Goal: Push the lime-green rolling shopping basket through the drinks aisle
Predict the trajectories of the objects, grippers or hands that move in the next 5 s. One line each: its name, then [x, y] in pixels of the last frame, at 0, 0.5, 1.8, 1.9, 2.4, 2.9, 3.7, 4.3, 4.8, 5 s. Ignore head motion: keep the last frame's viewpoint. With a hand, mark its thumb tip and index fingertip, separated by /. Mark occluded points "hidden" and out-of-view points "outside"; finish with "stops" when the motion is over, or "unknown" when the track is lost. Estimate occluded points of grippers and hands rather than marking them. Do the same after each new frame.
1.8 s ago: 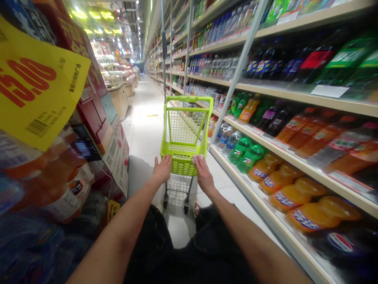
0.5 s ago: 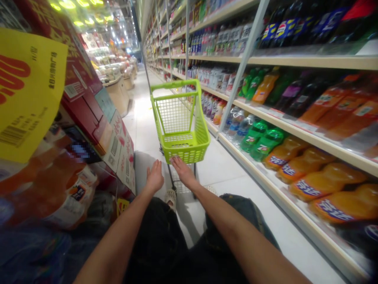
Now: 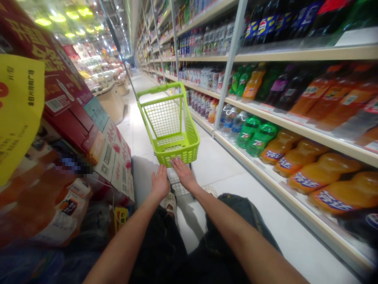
white cleaning wipe: [175, 161] [183, 156] [198, 157] [204, 151] [203, 150] [190, 157] [172, 160] [172, 153] [175, 163] [164, 154]
left hand: [165, 182]/[166, 167] [173, 175]/[176, 159] [187, 167]/[192, 154] [186, 167]/[191, 153] [182, 167]/[188, 153] [173, 171]/[177, 157] [175, 163]/[178, 164] [162, 172]/[157, 164] [159, 180]/[154, 170] [156, 179]/[151, 168]
right hand: [179, 170]/[171, 163] [185, 164]/[178, 158] [201, 164]/[195, 155] [205, 160]/[200, 150] [204, 159]/[201, 148] [195, 166]/[188, 157] [172, 176]/[170, 162] [172, 162]/[164, 158] [174, 172]/[166, 169] [169, 166]/[159, 161]

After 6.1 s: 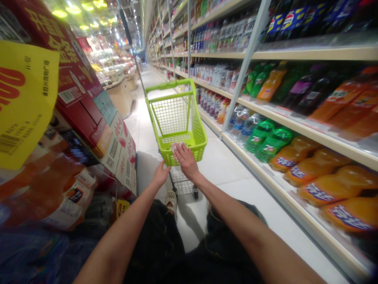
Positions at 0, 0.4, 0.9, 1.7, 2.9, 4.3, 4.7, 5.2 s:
lime-green shopping cart: [177, 128] [177, 128] [177, 127] [177, 127] [179, 143] [181, 151] [179, 152] [181, 158]
white cleaning wipe: [177, 148] [185, 158] [189, 160] [207, 146] [211, 155] [230, 162] [242, 165] [217, 181]
left hand: [171, 167]/[168, 160] [174, 175]/[172, 163] [179, 176]/[180, 162] [186, 173]/[189, 159] [186, 187]/[187, 166] [198, 197]/[205, 174] [209, 193]/[214, 170] [229, 178]/[227, 184]
right hand: [179, 161]/[172, 154] [189, 168]/[182, 161] [195, 169]/[187, 163] [209, 159]/[203, 149] [214, 162]/[206, 152] [232, 171]/[226, 160] [244, 171]/[243, 161] [225, 175]/[220, 167]

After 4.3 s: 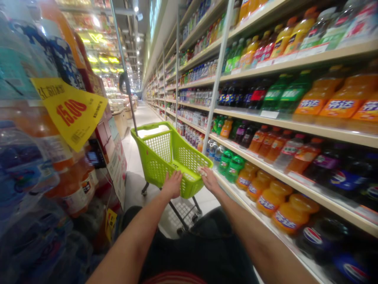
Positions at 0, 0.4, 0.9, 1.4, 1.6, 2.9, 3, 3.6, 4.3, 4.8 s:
white cleaning wipe: [201, 170] [207, 169] [191, 176] [182, 173] [184, 177] [193, 185] [201, 176] [194, 184] [184, 166] [176, 166]
left hand: [180, 190]/[185, 175] [187, 187]/[191, 173] [196, 171]/[196, 175] [189, 172]/[187, 173] [189, 175]/[191, 177] [179, 196]/[183, 183] [181, 195]/[184, 182] [185, 197]/[189, 184] [172, 186]/[174, 175] [167, 182]/[170, 172]
right hand: [203, 175]/[199, 169] [207, 172]/[208, 168] [196, 172]/[194, 170] [182, 189]/[184, 173] [184, 190]/[185, 174] [197, 195]/[189, 187] [201, 189]/[194, 180] [196, 191]/[190, 181] [185, 178]/[179, 171] [177, 177]/[172, 170]

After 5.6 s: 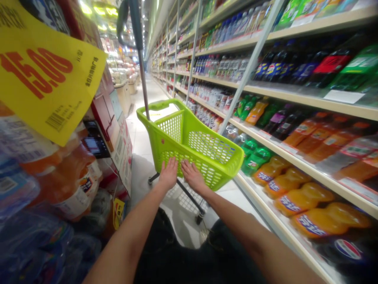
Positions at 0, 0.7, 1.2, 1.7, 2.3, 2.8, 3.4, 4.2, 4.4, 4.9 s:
lime-green shopping cart: [189, 148] [194, 146] [198, 144] [194, 143] [199, 143] [197, 146] [200, 144] [200, 142] stops
white cleaning wipe: [185, 163] [191, 152] [207, 148] [203, 146] [161, 119] [162, 158] [166, 151] [179, 135] [179, 149] [190, 149]
left hand: [173, 173]/[178, 161] [173, 151]/[178, 139] [182, 146]/[188, 136] [169, 146]/[175, 134] [147, 148]/[148, 132] [150, 164]/[152, 149] [154, 163]/[156, 149] [168, 157]/[169, 144] [172, 161]/[173, 146] [182, 162]/[185, 148]
right hand: [186, 174]/[179, 167] [196, 161]/[190, 151] [212, 157]/[205, 146] [208, 155]/[203, 144] [168, 132]/[159, 122] [166, 163]/[158, 158] [169, 159]/[162, 152] [181, 146]/[175, 137] [181, 159]/[175, 152] [191, 159]/[185, 151]

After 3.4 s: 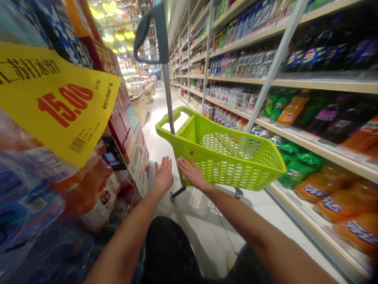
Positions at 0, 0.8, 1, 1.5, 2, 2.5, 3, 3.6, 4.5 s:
lime-green shopping cart: [219, 154] [218, 151] stops
white cleaning wipe: [180, 161] [193, 144] [194, 159] [206, 159] [222, 159] [238, 157] [249, 159] [276, 169] [263, 170]
left hand: [168, 175]/[170, 159] [182, 169]/[183, 154] [186, 172]/[188, 157] [198, 174]/[200, 159] [211, 176]/[214, 161] [219, 178]/[223, 162] unknown
right hand: [184, 169]/[176, 163] [196, 156]/[189, 147] [197, 169]/[190, 162] [209, 169]/[201, 161] [225, 172]/[217, 162] [240, 173]/[231, 162] [250, 176]/[243, 163] [274, 184]/[269, 169] [264, 185]/[258, 169]

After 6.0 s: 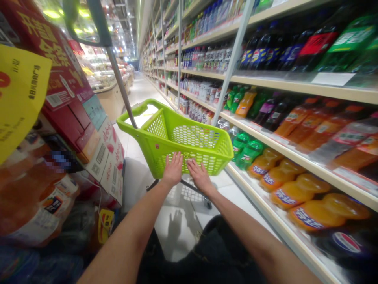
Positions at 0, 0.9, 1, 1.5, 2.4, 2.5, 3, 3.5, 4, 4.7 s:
lime-green shopping cart: [176, 142] [177, 142] [177, 142] [177, 144] [177, 158] [177, 162] [178, 175] [174, 172] [177, 175] [179, 176]
white cleaning wipe: [190, 162] [175, 148] [176, 152] [167, 144] [190, 156] [191, 161] [207, 175] [218, 176] [221, 180] [229, 180]
left hand: [177, 169]/[183, 155] [165, 164]/[168, 149] [166, 165]/[168, 151] [158, 155]/[161, 142] [157, 168]/[163, 151] [156, 172]/[162, 154] [152, 187]/[156, 162] [156, 184]/[157, 161] [154, 192]/[158, 166] [156, 194]/[159, 168]
right hand: [194, 171]/[186, 163] [178, 159]/[171, 151] [178, 163]/[171, 157] [171, 156]/[162, 148] [197, 166]/[187, 154] [198, 170]/[186, 157] [218, 185]/[207, 171] [218, 194]/[212, 176] [213, 189]/[217, 179] [228, 192]/[225, 177]

